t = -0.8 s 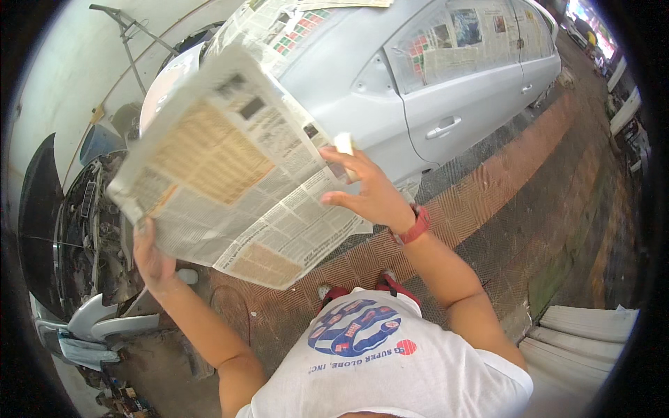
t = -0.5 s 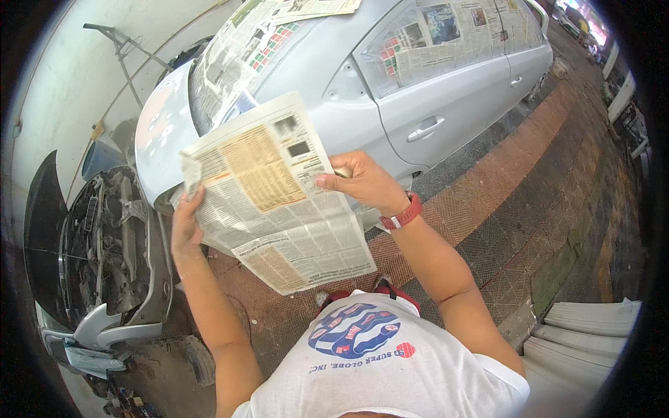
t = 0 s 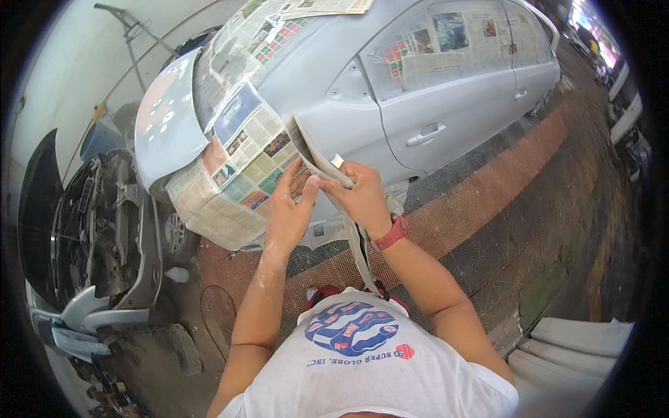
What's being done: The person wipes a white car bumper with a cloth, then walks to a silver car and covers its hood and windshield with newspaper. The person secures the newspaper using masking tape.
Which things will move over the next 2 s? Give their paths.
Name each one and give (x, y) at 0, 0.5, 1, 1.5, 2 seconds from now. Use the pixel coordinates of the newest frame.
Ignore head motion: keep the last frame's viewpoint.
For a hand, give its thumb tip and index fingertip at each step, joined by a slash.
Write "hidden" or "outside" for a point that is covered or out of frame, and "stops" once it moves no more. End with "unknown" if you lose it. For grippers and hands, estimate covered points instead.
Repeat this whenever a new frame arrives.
folded newspaper: (319, 167) (272, 187) (215, 196) (173, 223) (157, 250)
newspaper sheet with blue photo: hidden (289, 174) (238, 184) (213, 196) (272, 57)
masking tape: (337, 161) (301, 153) (260, 144) (217, 137) hidden
left hand: (316, 178)/(301, 165) (263, 192)/(277, 190) (219, 207)/(219, 201) (160, 237)/(156, 231) (143, 273)/(144, 274)
right hand: (323, 184)/(337, 186) (292, 186)/(296, 190) (244, 190)/(234, 165) (220, 161)/(205, 150) outside

